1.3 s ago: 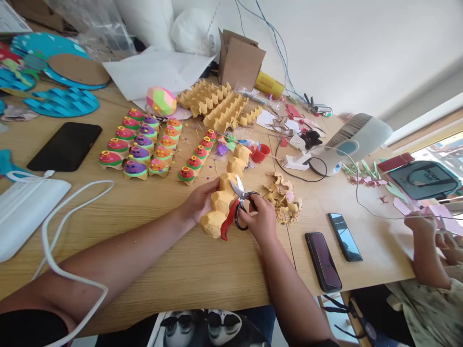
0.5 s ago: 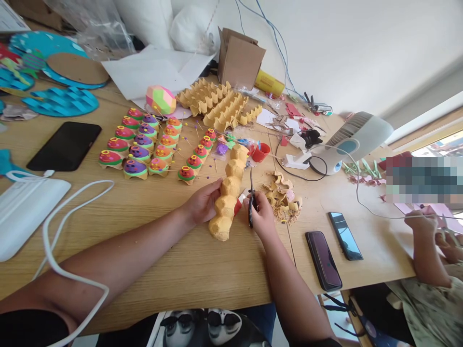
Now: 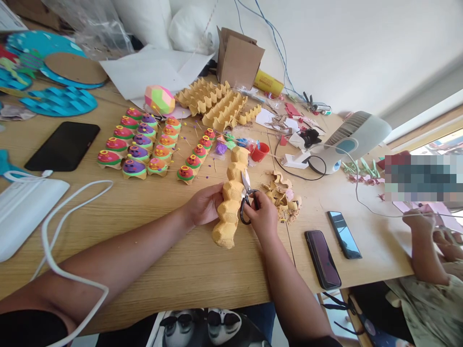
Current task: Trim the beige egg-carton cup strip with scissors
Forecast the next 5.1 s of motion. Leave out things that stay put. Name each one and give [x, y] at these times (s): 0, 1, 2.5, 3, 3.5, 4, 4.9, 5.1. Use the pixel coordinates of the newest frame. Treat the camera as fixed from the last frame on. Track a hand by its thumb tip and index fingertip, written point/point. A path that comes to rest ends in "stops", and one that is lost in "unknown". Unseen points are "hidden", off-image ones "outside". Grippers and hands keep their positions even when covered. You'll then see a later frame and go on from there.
beige egg-carton cup strip: [231, 197] [240, 202] [229, 205] [227, 203] stops
black-handled scissors: [247, 195] [263, 192] [250, 197] [248, 195] [241, 200] [239, 202] [241, 204] [244, 201]
left hand: [229, 182]/[234, 189] [235, 193]/[239, 192] [226, 177]/[230, 183] [226, 177]/[228, 183] [224, 178]/[229, 181] [224, 180]/[229, 182] [224, 180]/[228, 179] [222, 179]/[225, 178]
right hand: [243, 201]/[248, 201] [250, 197]/[252, 196] [242, 201]/[244, 197] [241, 203]/[243, 198] [236, 208]/[240, 203] [234, 211]/[240, 207] [239, 210]/[242, 212] [242, 208]/[244, 209]

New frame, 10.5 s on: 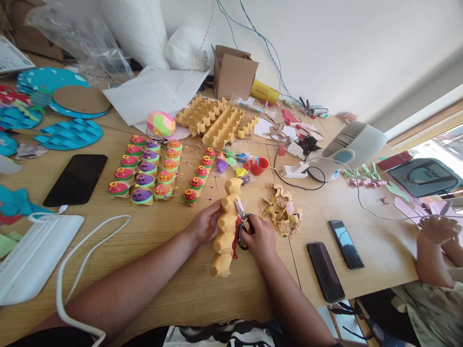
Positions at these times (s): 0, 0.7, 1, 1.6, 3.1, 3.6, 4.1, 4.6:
beige egg-carton cup strip: [226, 226] [228, 218] [229, 218] [228, 218] [234, 220] [239, 234] [235, 241] [211, 251]
black-handled scissors: [243, 219] [246, 223] [244, 223] [242, 224] [253, 215] [262, 213] [255, 217] [260, 213]
left hand: [226, 201]/[232, 203] [221, 197]/[224, 198] [221, 198]/[225, 198] [220, 198]/[224, 200] [225, 200]/[229, 203] [234, 213]/[235, 207] [229, 204]/[234, 207] [233, 211]/[236, 212]
right hand: [242, 227]/[247, 230] [239, 226]/[245, 230] [237, 226]/[244, 233] [238, 230]/[246, 234] [240, 222]/[246, 219] [246, 223]/[249, 217] [240, 228]/[244, 222] [245, 219]/[250, 214]

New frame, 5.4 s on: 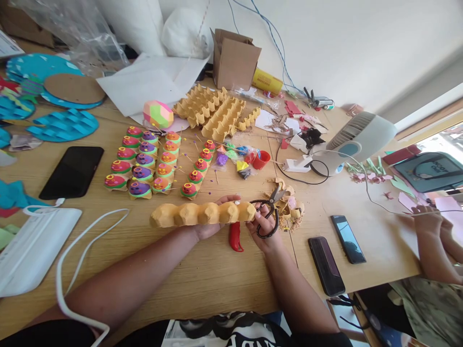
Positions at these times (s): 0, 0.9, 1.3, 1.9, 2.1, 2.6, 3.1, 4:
beige egg-carton cup strip: [205, 213] [193, 214] [192, 212] [188, 209] [188, 209] [189, 211] [188, 211] [196, 219]
black-handled scissors: [271, 206] [252, 213] [247, 217] [244, 218] [245, 217] [244, 219] [245, 218] [263, 208]
left hand: [231, 205]/[238, 199] [215, 206]/[223, 201] [218, 207]/[218, 200] [214, 203]/[216, 201] [218, 203]/[218, 200] [214, 206]/[217, 203] [216, 204]/[217, 202] [218, 213]/[233, 217]
right hand: [254, 213]/[256, 209] [241, 221]/[246, 218] [239, 225]/[249, 225] [239, 225]/[244, 219] [239, 225]/[245, 220] [238, 225]/[251, 229] [240, 223]/[251, 227] [252, 218]/[253, 214]

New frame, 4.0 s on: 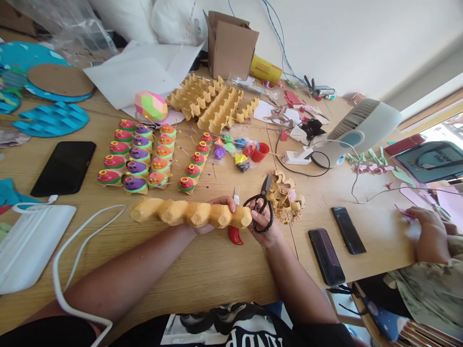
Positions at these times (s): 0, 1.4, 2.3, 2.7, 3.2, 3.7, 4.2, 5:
beige egg-carton cup strip: [194, 213] [214, 164] [203, 161] stops
black-handled scissors: [263, 200] [242, 209] [242, 210] [241, 211] [243, 208] [240, 211] [244, 210] [246, 210]
left hand: [216, 206]/[232, 210] [215, 182]/[224, 183] [207, 176]/[216, 179] stops
right hand: [251, 212]/[252, 207] [235, 220]/[241, 210] [241, 216]/[245, 213] [244, 215]/[246, 218] [241, 214]/[243, 211] [241, 220]/[243, 218] [247, 217]/[253, 220] [247, 214]/[255, 221]

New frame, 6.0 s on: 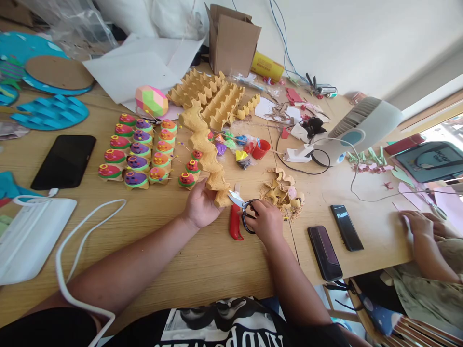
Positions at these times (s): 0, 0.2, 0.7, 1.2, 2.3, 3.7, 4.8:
beige egg-carton cup strip: [207, 156] [207, 156] [208, 156] [221, 162] [223, 163] [232, 171] [232, 175]
black-handled scissors: [244, 206] [244, 207] [246, 206] [250, 203] [247, 201] [252, 200] [252, 197]
left hand: [210, 173]/[218, 175] [211, 173]/[219, 175] [212, 174]/[219, 175] [219, 179]/[227, 180] [222, 181]/[229, 183] [225, 185]/[235, 187] [227, 186]/[231, 190]
right hand: [243, 211]/[248, 211] [244, 211]/[249, 211] [243, 208]/[252, 215] [244, 209]/[249, 204] [249, 206]/[250, 202] [248, 208]/[250, 206] [251, 203]/[252, 201]

